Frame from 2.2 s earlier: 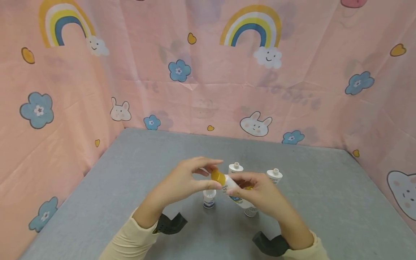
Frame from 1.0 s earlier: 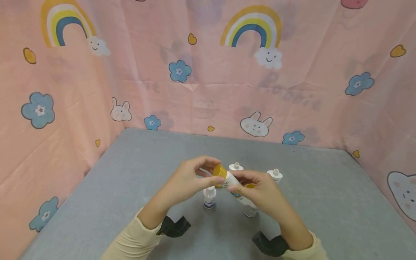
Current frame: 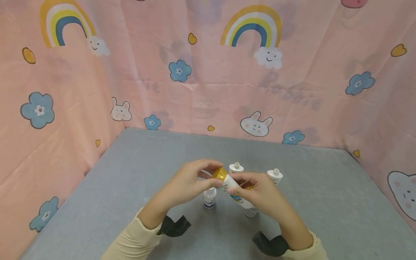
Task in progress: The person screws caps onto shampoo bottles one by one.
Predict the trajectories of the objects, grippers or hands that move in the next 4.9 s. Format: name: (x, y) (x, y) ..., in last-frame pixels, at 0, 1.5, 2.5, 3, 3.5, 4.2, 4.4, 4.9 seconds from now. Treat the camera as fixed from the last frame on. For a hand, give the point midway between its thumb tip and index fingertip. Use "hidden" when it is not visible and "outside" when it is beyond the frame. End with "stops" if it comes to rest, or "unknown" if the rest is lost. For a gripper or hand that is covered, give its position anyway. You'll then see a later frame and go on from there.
white shampoo bottle: (237, 192) (237, 195) (238, 196) (237, 198) (237, 200) (236, 205) (234, 200) (222, 177)
yellow bottle cap: (220, 174) (222, 176) (223, 175) (224, 176) (225, 177) (225, 180) (224, 175) (219, 154)
left hand: (229, 174) (229, 175) (231, 174) (231, 175) (232, 175) (232, 177) (232, 172) (222, 161)
right hand: (231, 184) (231, 184) (234, 186) (234, 187) (235, 187) (236, 189) (234, 185) (226, 162)

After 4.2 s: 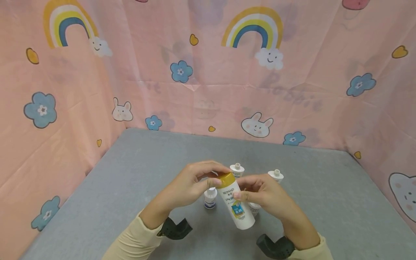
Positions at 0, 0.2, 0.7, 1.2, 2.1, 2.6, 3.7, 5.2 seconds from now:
white shampoo bottle: (237, 205) (234, 201) (222, 178) (197, 159) (188, 170) (188, 165) stops
yellow bottle cap: (226, 180) (225, 175) (219, 155) (195, 140) (188, 156) stops
white shampoo bottle: (237, 171) (237, 171) (237, 171) (237, 171) (237, 171) (237, 171) (237, 171) (245, 165)
yellow bottle cap: hidden hidden (217, 183) (217, 183) (217, 183) (217, 183) (217, 183) (220, 162)
left hand: (233, 177) (233, 173) (223, 161) (201, 148) (194, 161) (199, 150) (229, 170) (227, 163)
right hand: (237, 190) (235, 186) (227, 163) (204, 146) (197, 160) (203, 156) (242, 165) (250, 159)

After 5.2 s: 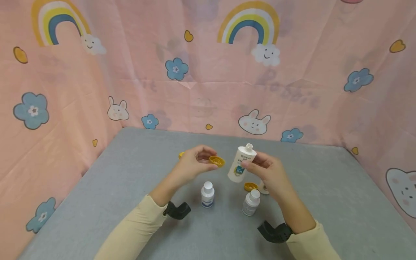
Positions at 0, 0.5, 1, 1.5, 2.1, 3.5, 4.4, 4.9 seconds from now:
white shampoo bottle: (241, 164) (238, 187) (238, 189) (235, 193) (235, 197) stops
yellow bottle cap: (216, 161) (215, 164) (214, 167) (219, 175) (220, 182) stops
left hand: (223, 161) (222, 164) (222, 167) (224, 174) (226, 181) (226, 173) (226, 179) (226, 182)
right hand: (247, 157) (240, 177) (237, 180) (234, 186) (232, 189) (233, 187) (232, 190) (232, 190)

